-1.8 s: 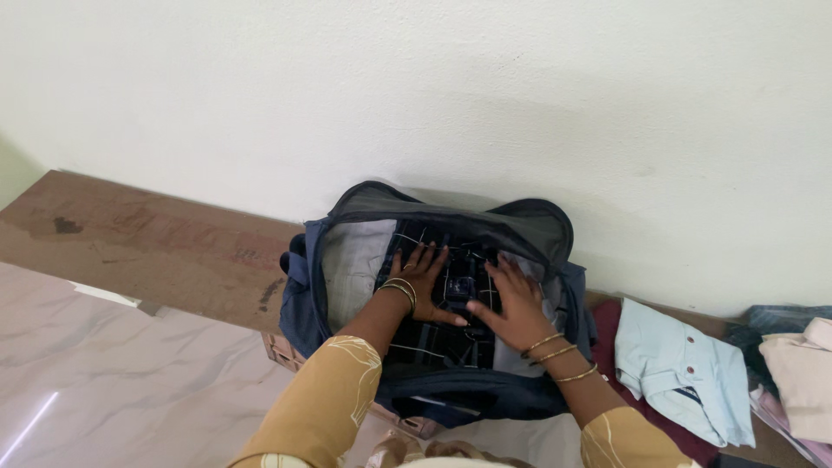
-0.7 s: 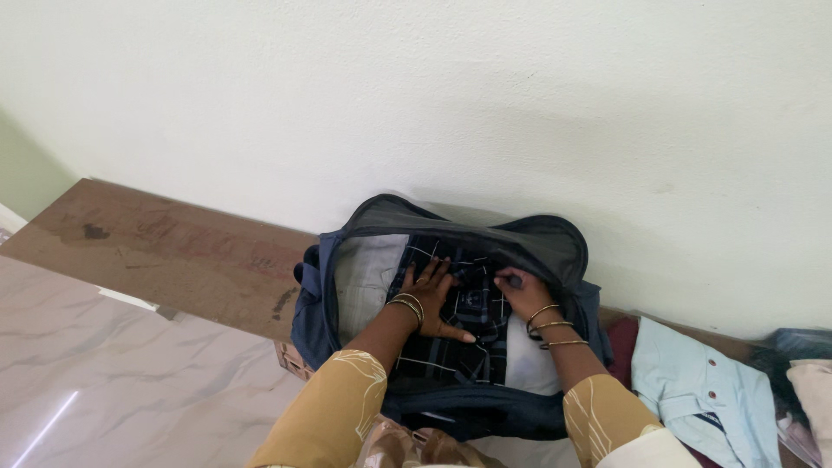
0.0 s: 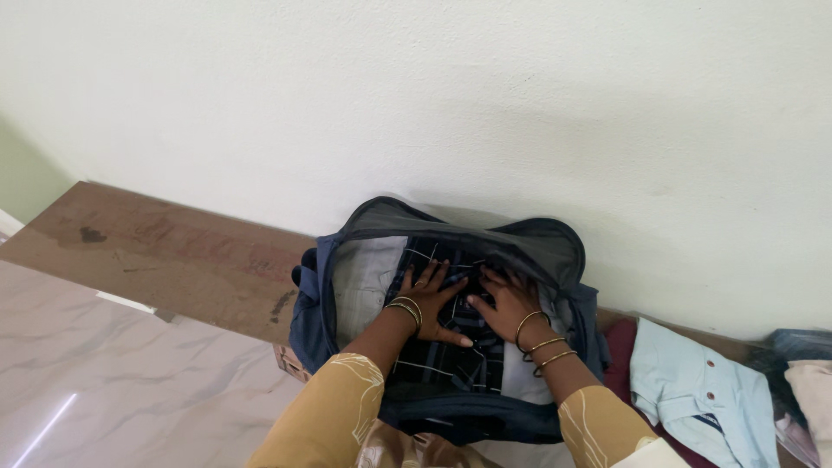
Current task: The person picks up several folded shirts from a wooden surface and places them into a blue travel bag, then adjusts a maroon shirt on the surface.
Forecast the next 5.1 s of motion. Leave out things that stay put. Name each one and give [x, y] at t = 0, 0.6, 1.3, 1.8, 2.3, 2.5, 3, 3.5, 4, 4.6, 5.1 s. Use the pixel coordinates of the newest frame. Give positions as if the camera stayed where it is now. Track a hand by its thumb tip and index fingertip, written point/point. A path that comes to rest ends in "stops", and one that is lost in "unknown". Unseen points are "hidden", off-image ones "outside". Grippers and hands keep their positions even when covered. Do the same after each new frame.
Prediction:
dark plaid shirt: [455, 320] [457, 321] [456, 317] [457, 324] [455, 318] [453, 317] [453, 316] [454, 320] [455, 318] [445, 309] [437, 315]
left hand: [467, 349]/[465, 279] [466, 352]/[457, 277] [467, 342]/[462, 275] [471, 321]/[463, 274] [469, 346]/[460, 275] [469, 344]/[460, 274] [472, 342]/[459, 275] [472, 350]/[455, 273] [464, 339]/[444, 267] [420, 338]/[399, 258] [398, 286]/[373, 245]
right hand: [472, 301]/[482, 280] [475, 305]/[491, 278] [483, 342]/[481, 331] [492, 347]/[505, 343] [501, 362]/[484, 321] [494, 356]/[493, 348] [486, 354]/[500, 354] [490, 349]/[500, 289] [483, 336]/[513, 287] [470, 362]/[496, 281] [466, 366]/[492, 285]

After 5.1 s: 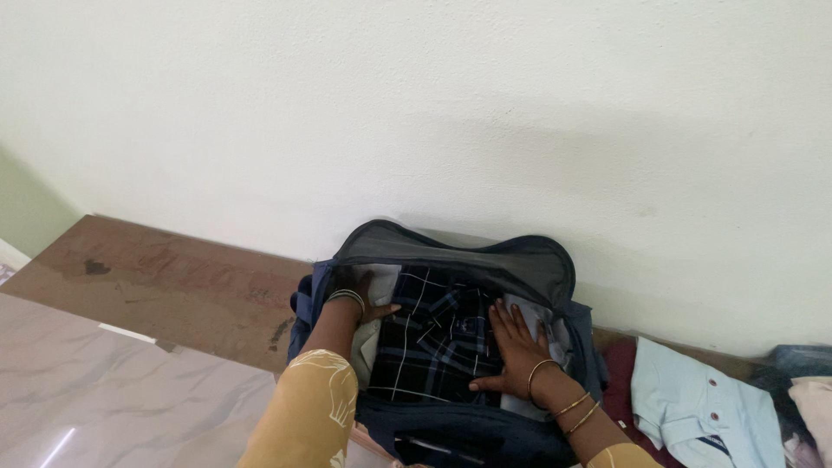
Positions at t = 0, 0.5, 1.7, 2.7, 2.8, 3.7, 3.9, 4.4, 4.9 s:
dark plaid shirt: [439, 337] [438, 340] [404, 322] stops
light blue shirt: [706, 407] [706, 407] [706, 407] [703, 404] [698, 405] [693, 395] stops
left hand: [399, 311]/[371, 269] [396, 318]/[368, 265] [542, 340]/[510, 296] [666, 420]/[644, 377] [655, 411]/[623, 376] [644, 403]/[612, 382] [636, 389]/[627, 374] [618, 393]/[609, 374] [623, 388]/[608, 364]
right hand: [473, 392]/[494, 306] [475, 395]/[494, 307] [559, 387]/[561, 320] outside/[765, 439] outside/[777, 445] [751, 442]/[743, 443] [751, 438]/[738, 434] [757, 467]/[778, 427] outside/[724, 420]

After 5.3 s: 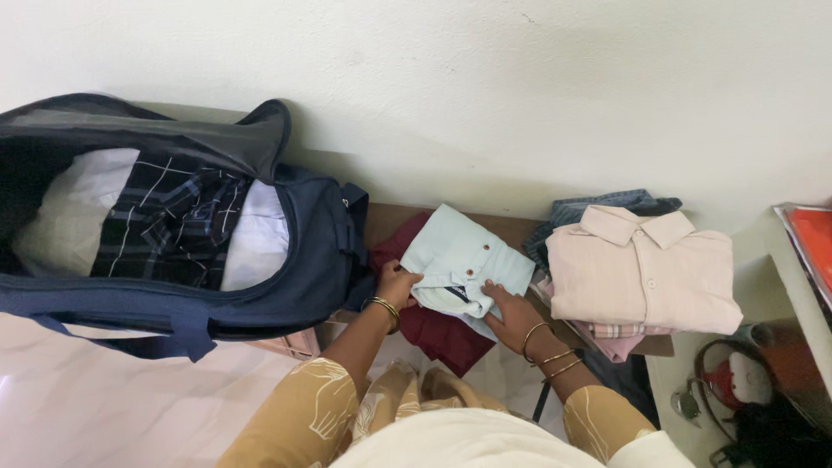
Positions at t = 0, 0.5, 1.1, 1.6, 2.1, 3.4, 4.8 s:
light blue shirt: [465, 268] [460, 269] [451, 261] [460, 263] [488, 258] [472, 262] [472, 270]
left hand: [420, 275]/[397, 262] [429, 275]/[420, 264] [431, 286]/[420, 265] [452, 261]/[447, 262] [454, 231]/[454, 233] [409, 233]/[421, 254] [419, 265]/[421, 260]
right hand: [489, 317]/[485, 288] [483, 327]/[476, 287] [463, 330]/[472, 292] [473, 318]/[480, 274] [532, 231]/[533, 222] [486, 300]/[479, 286] [508, 275]/[507, 268]

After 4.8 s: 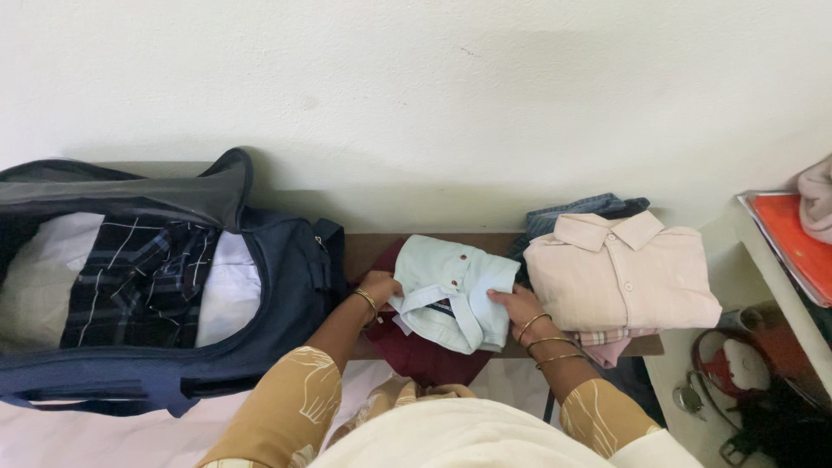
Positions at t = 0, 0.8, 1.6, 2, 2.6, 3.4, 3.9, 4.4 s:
light blue shirt: [454, 291] [437, 305] [431, 292] [432, 291] [431, 293] [431, 287] [427, 284] [424, 288]
left hand: [402, 291]/[404, 286] [377, 254]/[416, 259] [392, 270]/[393, 267] [404, 299]/[400, 265] [412, 319]/[416, 305] [406, 301]/[407, 291] [396, 295]/[396, 285] [388, 335]/[392, 329]
right hand: [489, 293]/[489, 286] [405, 337]/[406, 303] [485, 294]/[486, 290] [486, 315]/[494, 290] [484, 323]/[492, 294] [494, 289]/[487, 275] [494, 288]/[488, 279] [490, 320]/[484, 313]

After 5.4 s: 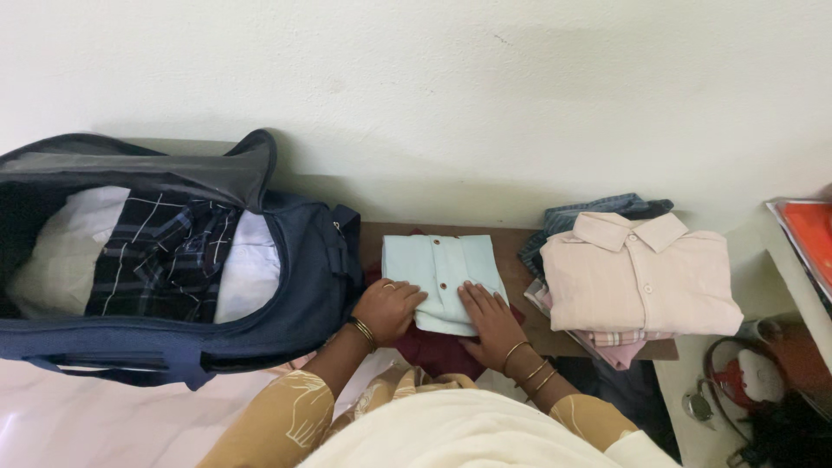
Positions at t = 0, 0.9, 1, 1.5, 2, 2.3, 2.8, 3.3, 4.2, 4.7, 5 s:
light blue shirt: [441, 281] [445, 276] [450, 285] [449, 295] [450, 297] [457, 295] [489, 267] [482, 307] [456, 289] [439, 301] [441, 304]
left hand: [411, 312]/[424, 295] [416, 312]/[422, 288] [415, 328]/[421, 309] [409, 291]/[376, 263] [421, 285]/[415, 282] [442, 278]/[439, 262] [481, 306]/[506, 289] [457, 315]/[465, 299] [420, 289]/[419, 283] [399, 291]/[403, 290] [405, 297]/[408, 302]
right hand: [463, 342]/[461, 288] [485, 292]/[466, 270] [486, 315]/[463, 290] [488, 311]/[490, 290] [490, 322]/[488, 296] [485, 304]/[496, 289] [568, 243]/[499, 248] [512, 296]/[505, 297] [489, 287]/[487, 272] [463, 301]/[462, 261] [448, 305]/[418, 276]

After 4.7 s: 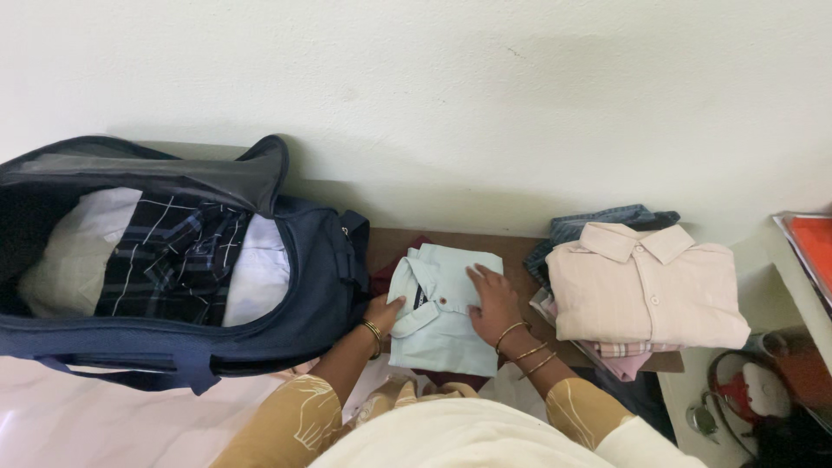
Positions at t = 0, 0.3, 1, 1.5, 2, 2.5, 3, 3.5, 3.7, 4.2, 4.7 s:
light blue shirt: [446, 308] [448, 311] [450, 304] [446, 307] [447, 308] [445, 308] [447, 309] [447, 310] [447, 308] [458, 295] [443, 260]
left hand: [405, 297]/[409, 296] [412, 303]/[414, 309] [429, 325]/[398, 278] [419, 296]/[409, 291] [434, 296]/[423, 302] [435, 291]/[426, 300] [419, 301]/[384, 278] [413, 307]/[391, 291] [415, 307]/[391, 292] [419, 276]/[420, 272] [425, 242]/[455, 246]
right hand: [471, 309]/[471, 268] [456, 313]/[426, 283] [461, 314]/[438, 293] [463, 320]/[437, 288] [454, 303]/[437, 291] [461, 322]/[438, 294] [481, 301]/[499, 291] [478, 304]/[492, 308] [479, 304]/[486, 304] [489, 300]/[488, 288] [484, 272]/[480, 252]

